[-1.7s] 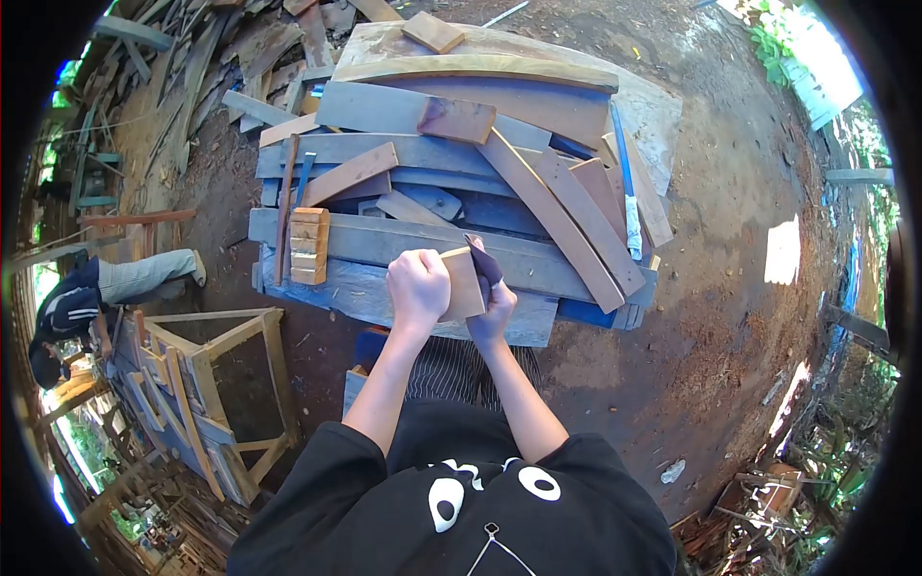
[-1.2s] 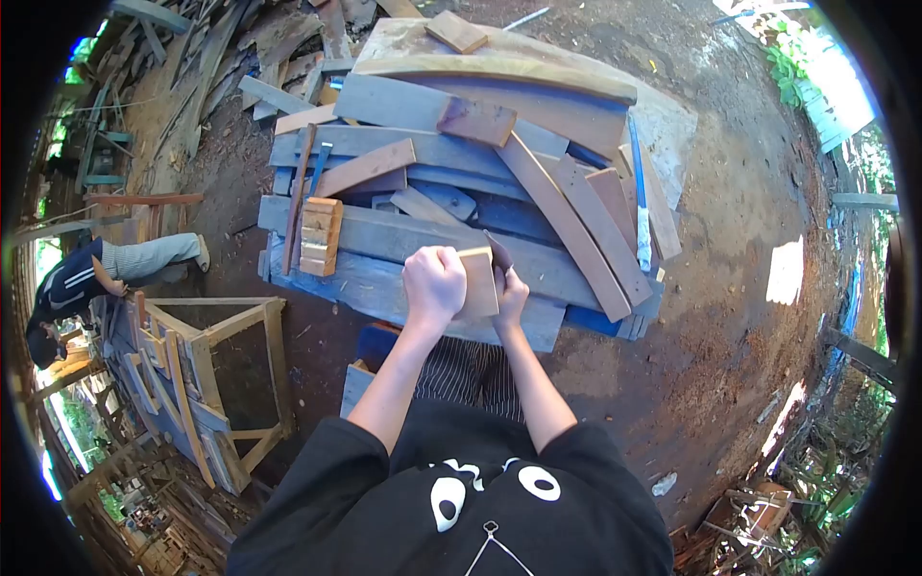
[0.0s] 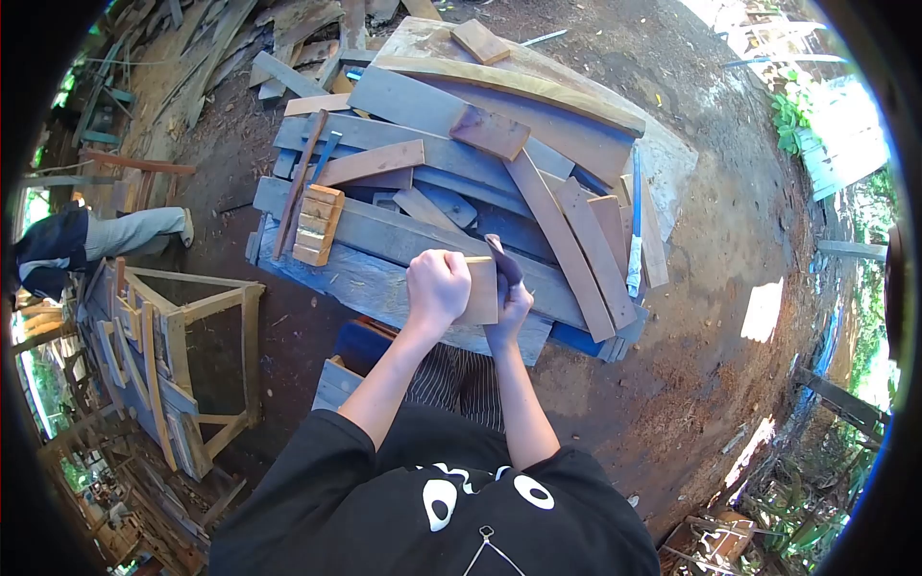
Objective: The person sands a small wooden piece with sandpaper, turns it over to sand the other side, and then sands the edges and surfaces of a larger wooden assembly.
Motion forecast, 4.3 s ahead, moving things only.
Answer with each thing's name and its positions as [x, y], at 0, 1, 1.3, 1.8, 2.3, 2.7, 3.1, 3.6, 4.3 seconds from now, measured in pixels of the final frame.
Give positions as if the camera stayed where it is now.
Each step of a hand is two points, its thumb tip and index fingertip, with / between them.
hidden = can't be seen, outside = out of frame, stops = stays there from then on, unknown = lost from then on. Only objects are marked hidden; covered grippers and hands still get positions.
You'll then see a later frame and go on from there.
folded dark sandpaper: [503, 262] [503, 271] [499, 273] [503, 282] [499, 281] [499, 282] [501, 281] [496, 279] [512, 253]
left hand: [452, 253]/[455, 269] [451, 252]/[454, 266] [453, 253]/[455, 266] [453, 253]/[455, 268] [453, 254]/[456, 265] [454, 253]/[460, 264] [453, 255]/[458, 262] [450, 255]/[457, 254] [453, 250]/[459, 247]
right hand: [498, 272]/[495, 254] [490, 285]/[493, 268] [484, 291]/[493, 269] [479, 290]/[496, 266] [483, 288]/[494, 269] [482, 296]/[488, 278] [483, 297]/[490, 280] [480, 290]/[489, 272] [516, 268]/[513, 266]

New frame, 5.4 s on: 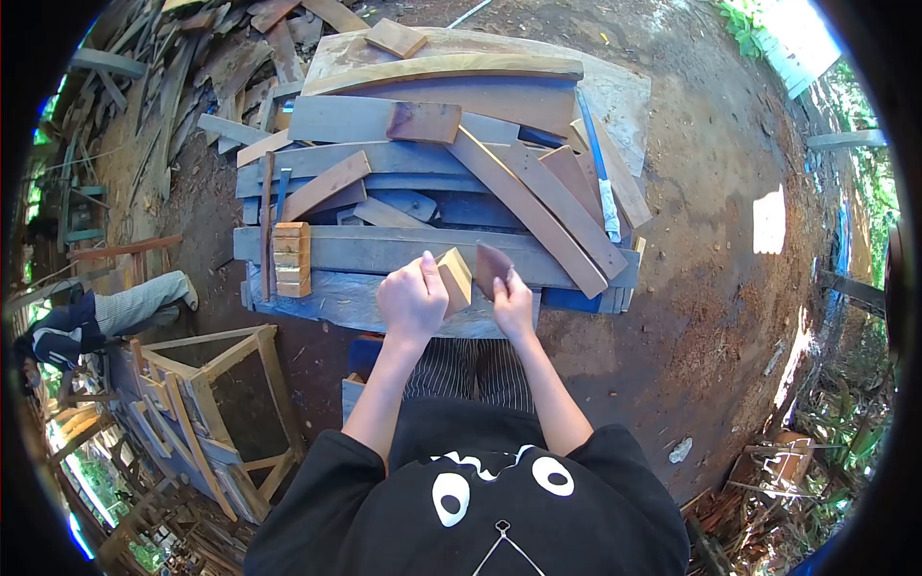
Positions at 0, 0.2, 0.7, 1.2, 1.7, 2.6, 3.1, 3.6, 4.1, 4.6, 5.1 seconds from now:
folded dark sandpaper: [491, 268] [469, 269] [466, 277] [469, 282] [471, 286] [476, 289] [470, 294] [457, 265] [469, 283] [460, 278] [471, 281]
left hand: [434, 256]/[430, 267] [423, 250]/[427, 275] [421, 251]/[425, 275] [421, 253]/[424, 274] [421, 253]/[424, 275] [410, 250]/[426, 262] [389, 254]/[421, 261] [395, 244]/[418, 261] stops
right hand: [498, 277]/[498, 265] [478, 289]/[471, 271] [479, 299]/[463, 270] [479, 299]/[463, 266] [487, 302]/[469, 286] [490, 313]/[470, 278] [480, 308]/[480, 312] [474, 291]/[475, 294] [478, 301]/[477, 302] [479, 305]/[462, 274] [482, 300]/[467, 284]

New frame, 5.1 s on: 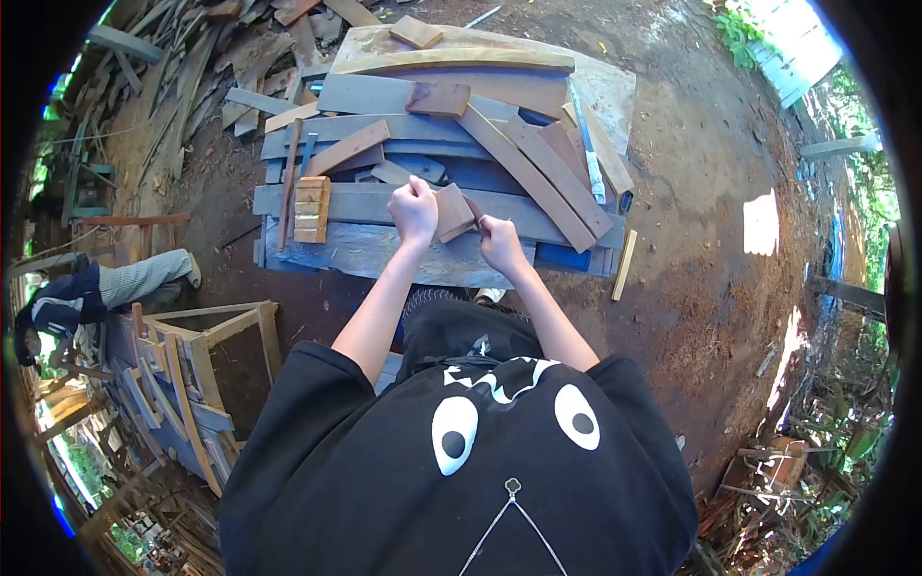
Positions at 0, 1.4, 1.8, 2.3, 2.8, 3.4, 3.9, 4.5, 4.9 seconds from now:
folded dark sandpaper: [475, 212] [462, 206] [451, 221] [443, 193] [451, 208] [454, 213] [451, 188] [459, 204] [464, 213]
left hand: [414, 175]/[429, 192] [412, 176]/[433, 192] [399, 185]/[436, 197] [405, 185]/[431, 198] [406, 184]/[431, 196] [412, 181]/[433, 195] [419, 165]/[435, 185] stops
right hand: [484, 228]/[472, 214] [486, 232]/[467, 197] [463, 221]/[474, 194] [447, 190]/[456, 173] [458, 201]/[465, 184] [460, 201]/[464, 180] [463, 180]/[463, 166] [461, 214]/[465, 183] [467, 216]/[467, 186]

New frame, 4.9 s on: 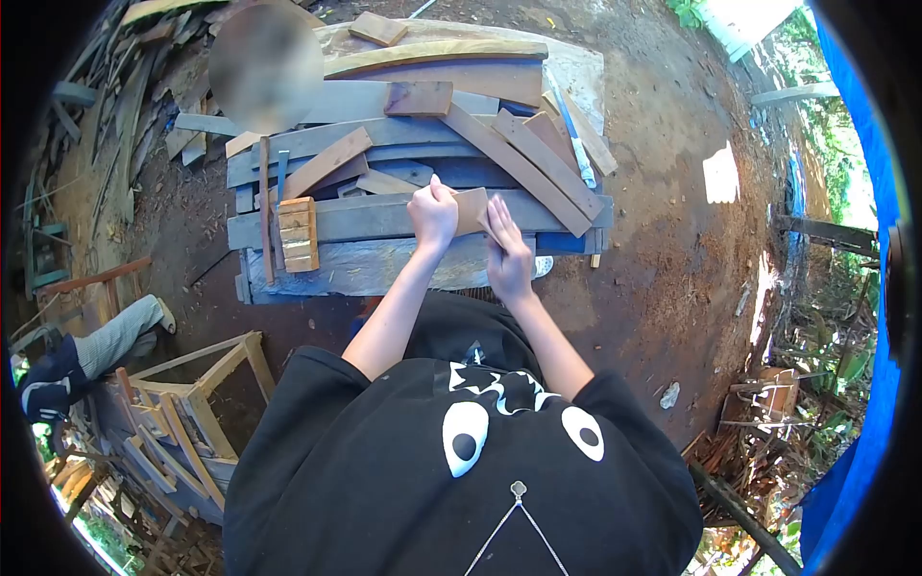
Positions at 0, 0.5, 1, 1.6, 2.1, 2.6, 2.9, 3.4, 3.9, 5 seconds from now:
U-shaped wooden assembly: [467, 210] [468, 211] [462, 213] [465, 212] [465, 211] [469, 209] [465, 206] [470, 207] [472, 207] [441, 190]
folded dark sandpaper: [488, 223] [495, 207] [485, 203] [492, 201] [491, 200] [499, 230] [493, 217] [502, 229] [498, 195] [531, 219]
left hand: [435, 175]/[453, 193] [435, 176]/[452, 193] [435, 176]/[451, 194] [434, 175]/[453, 193] [436, 175]/[453, 193] [438, 173]/[452, 191] [439, 172]/[453, 191] [440, 171]/[451, 190] [444, 171]/[455, 188] [403, 157]/[424, 177]
right hand: [491, 225]/[490, 195] [490, 219]/[488, 189] [486, 226]/[482, 189] [489, 219]/[486, 186] [485, 223]/[482, 189] [491, 242]/[492, 208] [493, 231]/[487, 200] [498, 229]/[496, 203] [497, 206]/[493, 190] [551, 215]/[531, 217]

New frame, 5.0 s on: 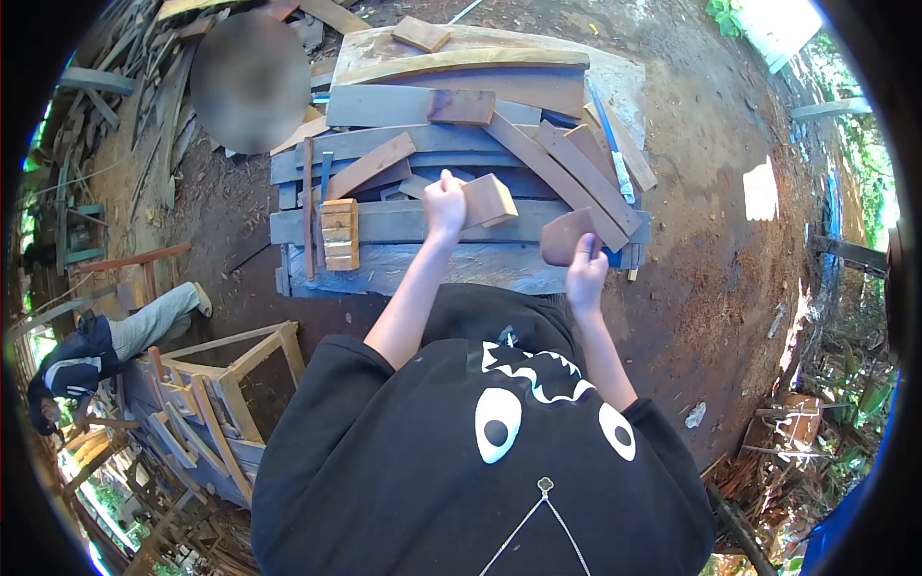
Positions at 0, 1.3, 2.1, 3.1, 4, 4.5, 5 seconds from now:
U-shaped wooden assembly: [481, 202] [509, 221] [496, 245] [508, 269] [502, 285] [523, 272] [524, 277]
folded dark sandpaper: [568, 236] [603, 204] [600, 168] [534, 193] [526, 245] [548, 193] [550, 210]
left hand: [445, 168]/[465, 188] [425, 198]/[457, 220] [500, 263]/[526, 239] [514, 305]/[528, 277] [514, 309]/[532, 283] [521, 307]/[536, 291] [526, 308]/[535, 295]
right hand: [586, 233]/[568, 233] [608, 188]/[586, 180] [624, 163]/[599, 142] [525, 229]/[500, 211] [526, 258]/[499, 245] [545, 227]/[515, 212] [545, 236]/[526, 222]

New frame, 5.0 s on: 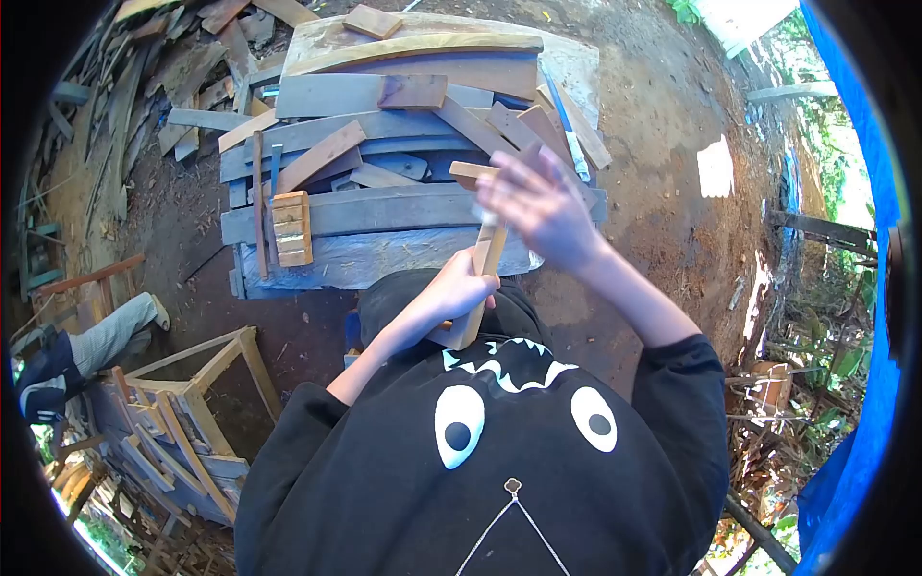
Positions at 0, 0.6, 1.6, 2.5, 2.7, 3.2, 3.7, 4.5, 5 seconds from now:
U-shaped wooden assembly: [484, 256] [489, 255] [478, 244] [462, 253] [459, 259] [454, 233] [473, 254] [467, 255] [457, 251]
folded dark sandpaper: [509, 184] [526, 169] [493, 220] [489, 197] [477, 210] [499, 191] [543, 173] [532, 171] [515, 174]
left hand: [489, 288]/[496, 274] [491, 289]/[500, 267] [479, 289]/[506, 253] [457, 288]/[499, 252] [456, 289]/[502, 250] [440, 270]/[496, 233] [455, 290]/[497, 245] [451, 290]/[491, 250] [445, 287]/[484, 250]
right hand: [505, 211]/[484, 198] [513, 206]/[487, 192] [489, 245]/[464, 232] [487, 226]/[457, 213] [479, 230]/[454, 216] [507, 207]/[481, 190] [519, 229]/[495, 213] [509, 229]/[484, 220] [509, 211]/[477, 205]

